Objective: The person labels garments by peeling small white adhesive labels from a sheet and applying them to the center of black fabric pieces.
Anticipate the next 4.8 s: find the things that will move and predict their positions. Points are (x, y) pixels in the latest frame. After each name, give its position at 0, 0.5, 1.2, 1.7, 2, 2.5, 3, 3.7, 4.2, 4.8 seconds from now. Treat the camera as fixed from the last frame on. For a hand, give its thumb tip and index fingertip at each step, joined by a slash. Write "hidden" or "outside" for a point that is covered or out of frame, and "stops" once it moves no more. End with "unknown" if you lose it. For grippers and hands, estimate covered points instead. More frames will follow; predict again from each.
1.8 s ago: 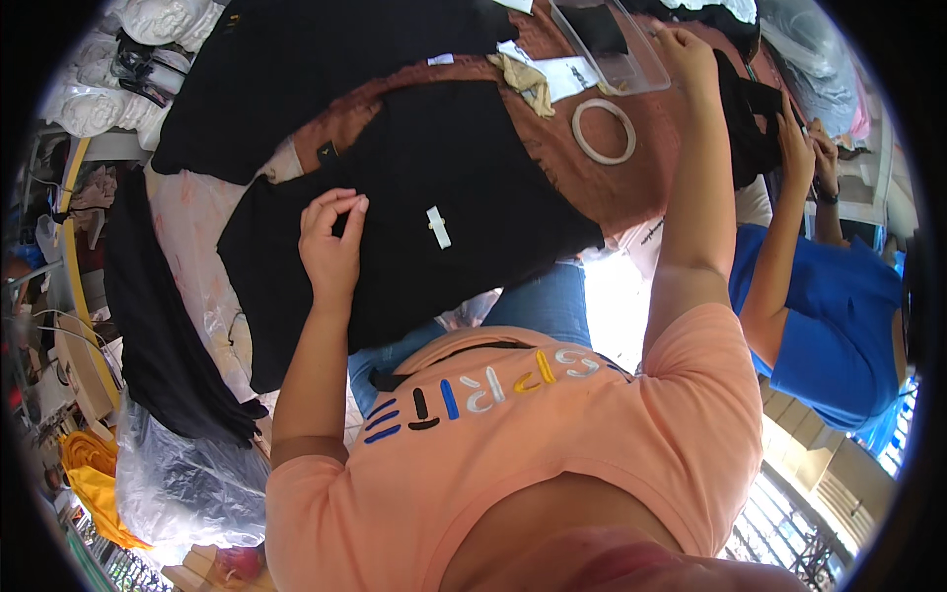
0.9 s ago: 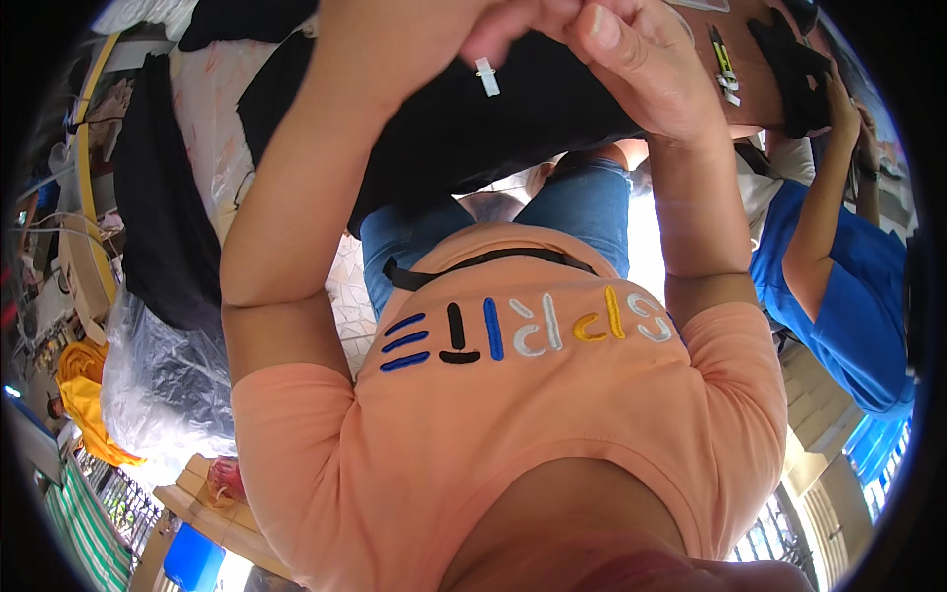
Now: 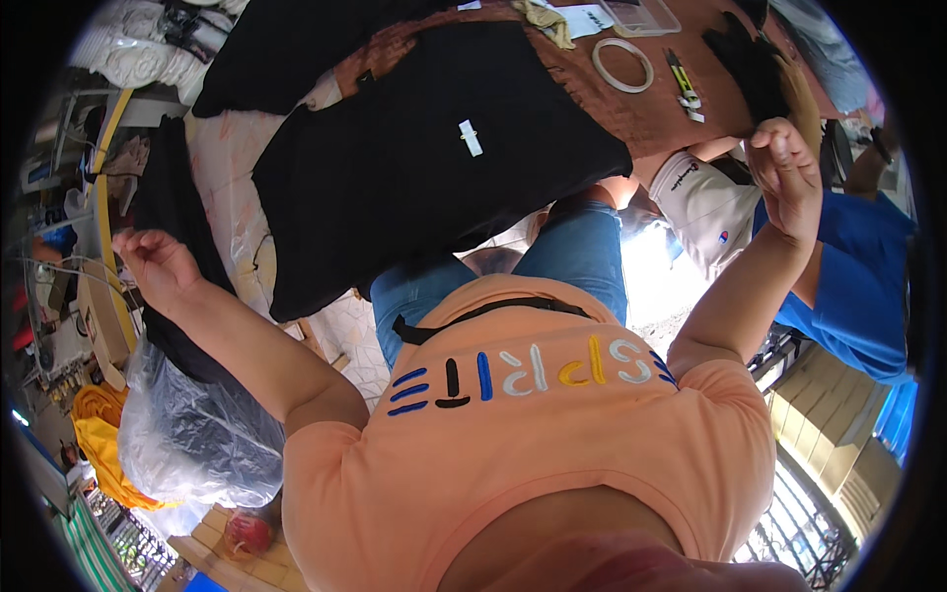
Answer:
sewing needle: hidden hidden hidden hidden hidden hidden (489, 84) (440, 185) (455, 184) (482, 182)
thin black thread: hidden hidden (528, 56) (536, 122) (528, 130) (526, 131) (547, 106) (467, 172) (464, 168) (486, 157)
left hand: (117, 246)/(118, 241) (116, 248)/(119, 234) (518, 62)/(517, 52) outside outside outside (480, 62)/(480, 63) (433, 173)/(435, 149) (448, 171)/(455, 158) (477, 176)/(480, 155)
right hand: (776, 134)/(750, 135) (713, 148)/(697, 148) (531, 66)/(514, 73) (539, 125)/(541, 129) (531, 132)/(533, 134) (531, 135)/(532, 135) (554, 101)/(548, 107) (481, 165)/(475, 171) (472, 174)/(466, 146) (497, 163)/(494, 148)

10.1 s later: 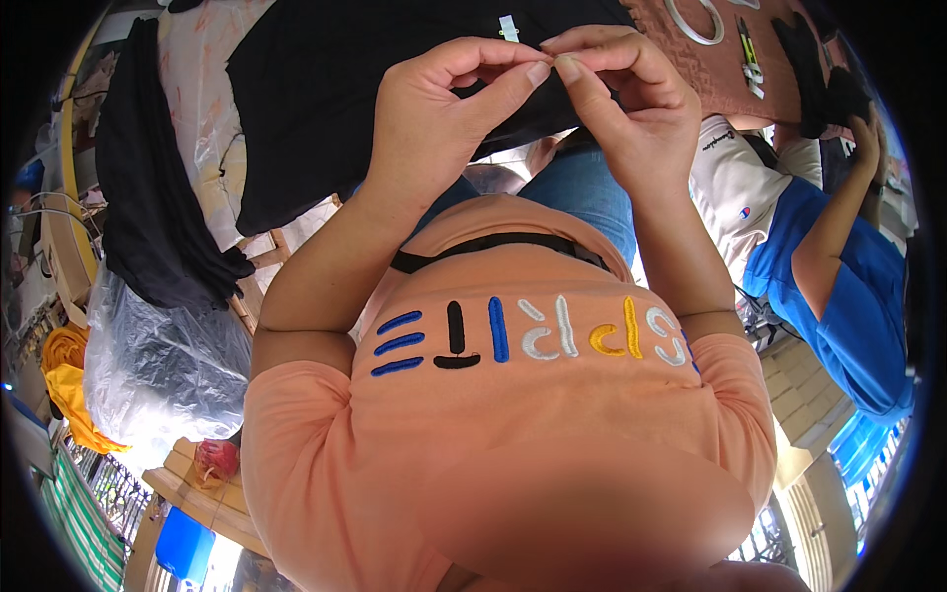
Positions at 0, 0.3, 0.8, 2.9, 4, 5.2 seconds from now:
left hand: (536, 80)/(540, 59) (532, 80)/(536, 62) (542, 83)/(544, 63) (548, 85)/(540, 68) (553, 88)/(545, 69) (539, 90)/(537, 73)

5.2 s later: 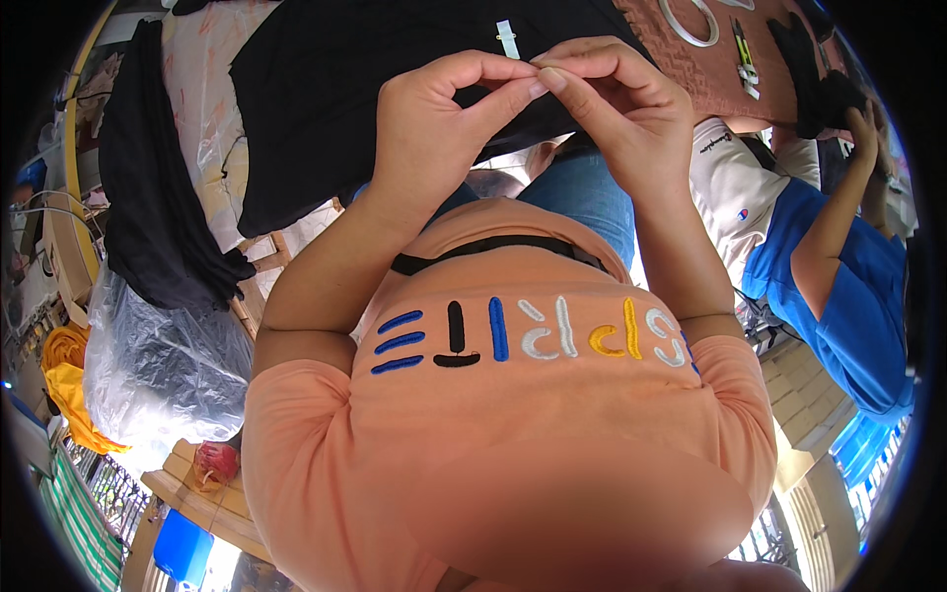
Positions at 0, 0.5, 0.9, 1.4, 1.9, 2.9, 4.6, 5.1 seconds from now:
thin black thread: (537, 70) (539, 73) (536, 72) (547, 56) (534, 40) outside hidden hidden
left hand: (535, 92)/(533, 75) (535, 93)/(528, 74) (523, 92)/(522, 76) (534, 76)/(543, 39) (516, 46)/(521, 27) outside (415, 23)/(446, 20) (379, 33)/(415, 24)
right hand: (557, 82)/(552, 70) (556, 86)/(551, 75) (552, 87)/(545, 77) (557, 65)/(550, 60) (543, 49)/(532, 50) outside unknown

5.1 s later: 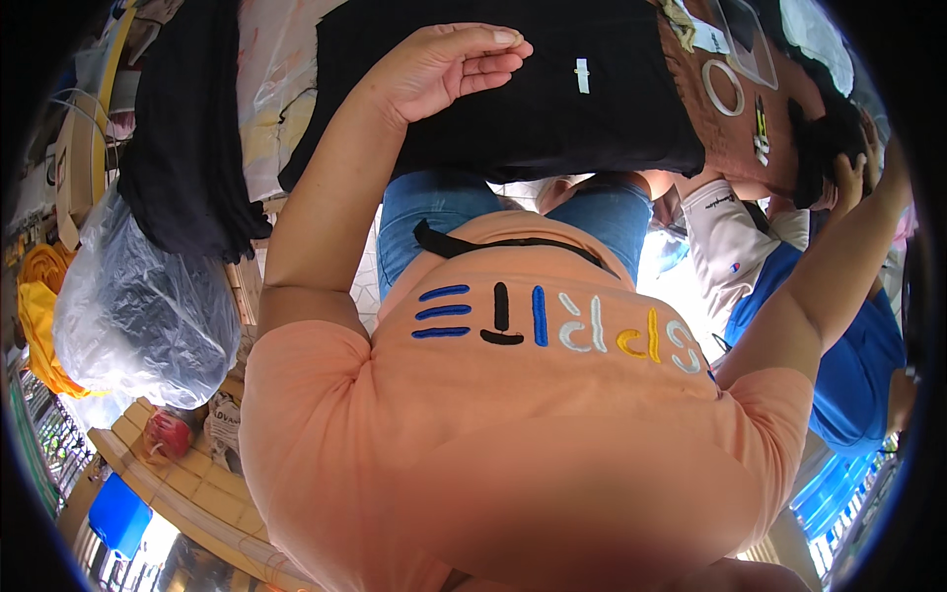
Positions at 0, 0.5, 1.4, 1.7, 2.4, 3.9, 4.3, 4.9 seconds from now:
thin black thread: hidden hidden (600, 81) (595, 79) (596, 87) (596, 92) (623, 87) (616, 73)
left hand: (490, 35)/(518, 39) (514, 48)/(528, 49) (601, 61)/(604, 53) (605, 35)/(599, 39) (597, 71)/(598, 73) (594, 72)/(597, 77) (601, 84)/(604, 86) (602, 67)/(610, 66)

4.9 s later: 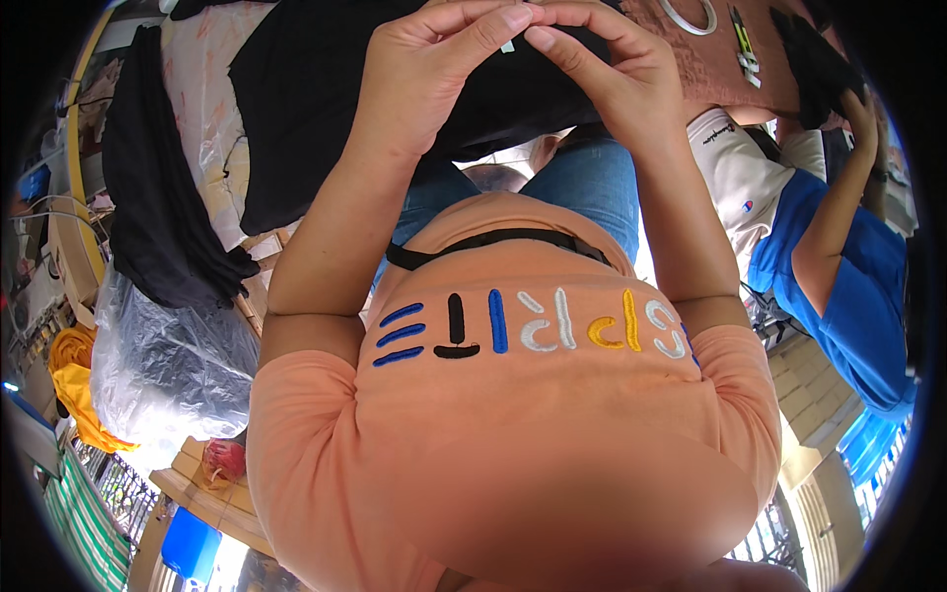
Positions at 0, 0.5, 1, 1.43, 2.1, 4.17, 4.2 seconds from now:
thin black thread: (530, 21) (563, 30) (557, 42) (558, 42) (565, 53) hidden hidden
left hand: (507, 19)/(521, 14) (552, 59)/(561, 51) (552, 64)/(560, 57) (539, 61)/(551, 57) (548, 63)/(554, 55) (179, 45)/(183, 31) (186, 47)/(190, 33)
right hand: (532, 42)/(525, 23) (577, 11)/(565, 0) (564, 41)/(552, 28) (564, 39)/(560, 32) (582, 48)/(557, 26) (795, 16)/(790, 8) (797, 22)/(792, 14)

